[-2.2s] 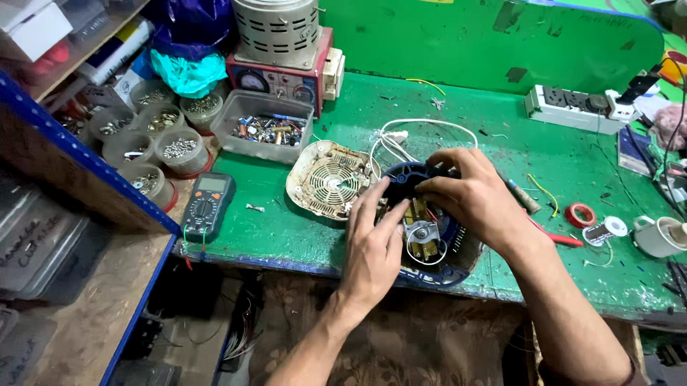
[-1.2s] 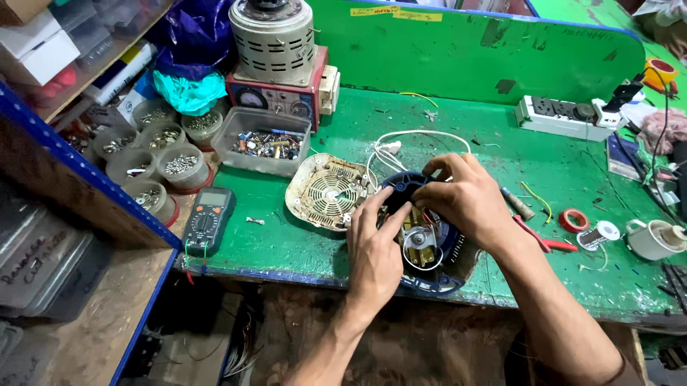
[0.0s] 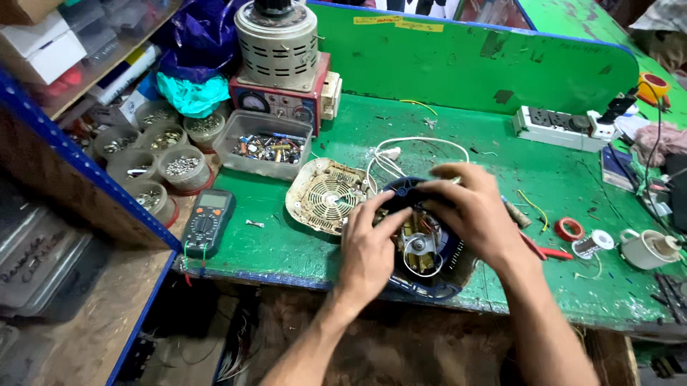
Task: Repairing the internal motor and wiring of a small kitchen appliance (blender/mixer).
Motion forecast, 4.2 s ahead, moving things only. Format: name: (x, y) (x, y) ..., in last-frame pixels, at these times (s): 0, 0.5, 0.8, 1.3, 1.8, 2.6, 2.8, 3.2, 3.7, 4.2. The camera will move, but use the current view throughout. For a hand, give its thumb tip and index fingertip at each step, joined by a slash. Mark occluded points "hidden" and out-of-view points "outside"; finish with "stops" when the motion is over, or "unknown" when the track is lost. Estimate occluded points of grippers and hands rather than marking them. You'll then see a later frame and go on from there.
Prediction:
white and blue blender motor base: (419, 239) (422, 240) (421, 244) (418, 242) (451, 243) (440, 241) (423, 242) (421, 243) (428, 231) (427, 233)
left hand: (378, 233)/(407, 212) (427, 192)/(403, 185) (447, 189)/(419, 191) (434, 211)/(435, 198) (419, 215)/(423, 197) (409, 286)/(405, 286) (396, 310)/(398, 322) (406, 295)/(403, 267) (408, 280)/(414, 265) (394, 282)/(398, 277)
right hand: (427, 205)/(421, 189) (451, 313)/(455, 293) (441, 305)/(435, 285) (424, 297)/(421, 282) (458, 288)/(509, 255) (465, 244)/(448, 186) (449, 255)/(424, 193) (438, 267)/(415, 206) (436, 258)/(429, 195) (454, 272)/(474, 237)

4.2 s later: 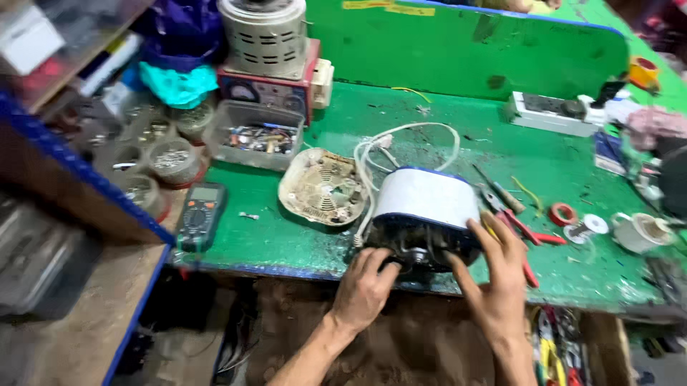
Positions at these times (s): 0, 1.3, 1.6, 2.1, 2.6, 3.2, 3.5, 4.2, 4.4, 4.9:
left hand: (393, 268)/(396, 263) (401, 244)/(412, 231) (397, 243)/(412, 232) (399, 241)/(412, 235) (398, 241)/(412, 238) (395, 241)/(410, 232) (396, 240)/(411, 233) (393, 239)/(405, 230) (393, 241)/(404, 229) (400, 239)/(411, 228)
right hand: (453, 257)/(472, 221) (432, 239)/(427, 232) (430, 234)/(427, 229) (429, 234)/(430, 232) (426, 238)/(433, 233) (429, 233)/(429, 233) (430, 234)/(434, 238) (436, 244)/(426, 230) (432, 237)/(426, 228) (433, 227)/(431, 229)

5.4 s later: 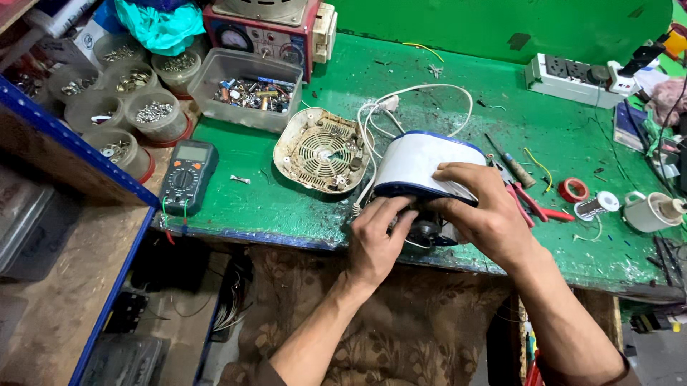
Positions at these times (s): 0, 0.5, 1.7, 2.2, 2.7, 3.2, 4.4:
left hand: (413, 211)/(414, 199) (415, 211)/(418, 205) (420, 210)/(423, 210) (423, 209)/(428, 210) (432, 217)/(433, 214) (438, 227)/(441, 227) (416, 203)/(419, 197)
right hand: (441, 205)/(439, 207) (443, 201)/(439, 201) (438, 212)/(436, 207) (441, 212)/(442, 208) (445, 214)/(445, 208) (448, 219)/(448, 218) (437, 215)/(438, 212)

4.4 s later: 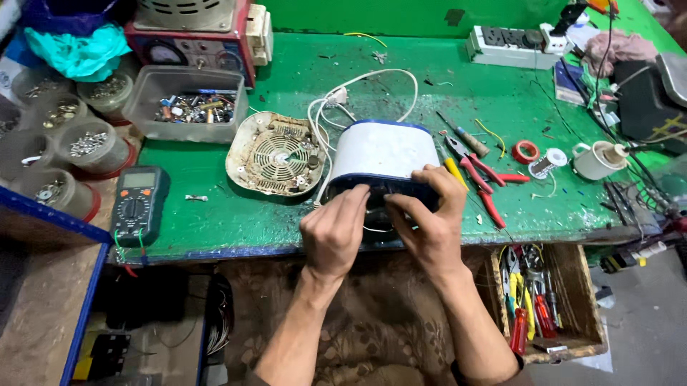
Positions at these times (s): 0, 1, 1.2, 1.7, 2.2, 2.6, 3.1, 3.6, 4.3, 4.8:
small grey carbon brush: hidden hidden (374, 185) (360, 196) (367, 257) (371, 250) (355, 196) (369, 194) (363, 187) (362, 184)
left hand: (367, 192)/(369, 186) (367, 182)/(365, 184) (362, 188)/(362, 185) (343, 194)/(334, 190) (361, 258)/(358, 252) (371, 260)/(368, 243) (349, 197)/(346, 188) (369, 200)/(368, 193) (364, 190)/(360, 188) (365, 187)/(359, 183)
right hand: (391, 200)/(390, 197) (393, 201)/(391, 197) (391, 201)/(389, 197) (389, 202)/(388, 195) (376, 269)/(377, 260) (378, 265)/(378, 262) (393, 205)/(387, 200) (396, 203)/(391, 199) (407, 196)/(403, 193) (405, 195)/(402, 192)

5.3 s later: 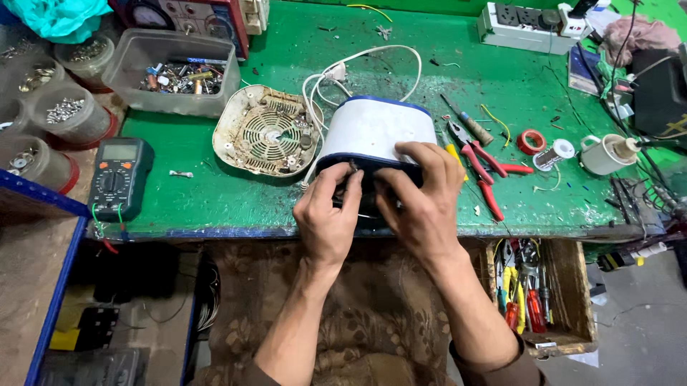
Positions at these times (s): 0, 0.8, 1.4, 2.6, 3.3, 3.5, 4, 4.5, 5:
left hand: (358, 170)/(353, 167) (357, 173)/(357, 170) (345, 183)/(342, 171) (352, 181)/(350, 167) stops
right hand: (377, 178)/(382, 177) (363, 170)/(373, 176) (391, 181)/(383, 181) (373, 186)/(369, 180) (373, 186)/(371, 179) (374, 185)/(371, 180) (368, 182)/(372, 183) stops

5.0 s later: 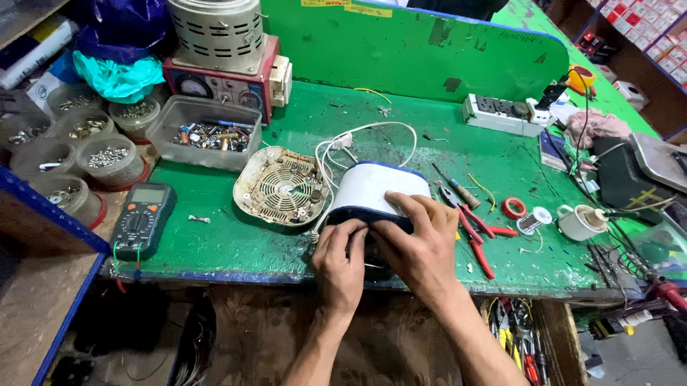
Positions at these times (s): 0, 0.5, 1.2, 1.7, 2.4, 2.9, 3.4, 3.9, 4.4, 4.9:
right hand: (375, 228)/(378, 228) (366, 222)/(374, 226) (370, 223)/(375, 228) (369, 224)/(376, 228) (372, 225)/(377, 229) (383, 237)/(377, 233) (379, 229)/(376, 226) (396, 230)/(388, 230) (400, 234)/(394, 229) (388, 225)/(382, 224)

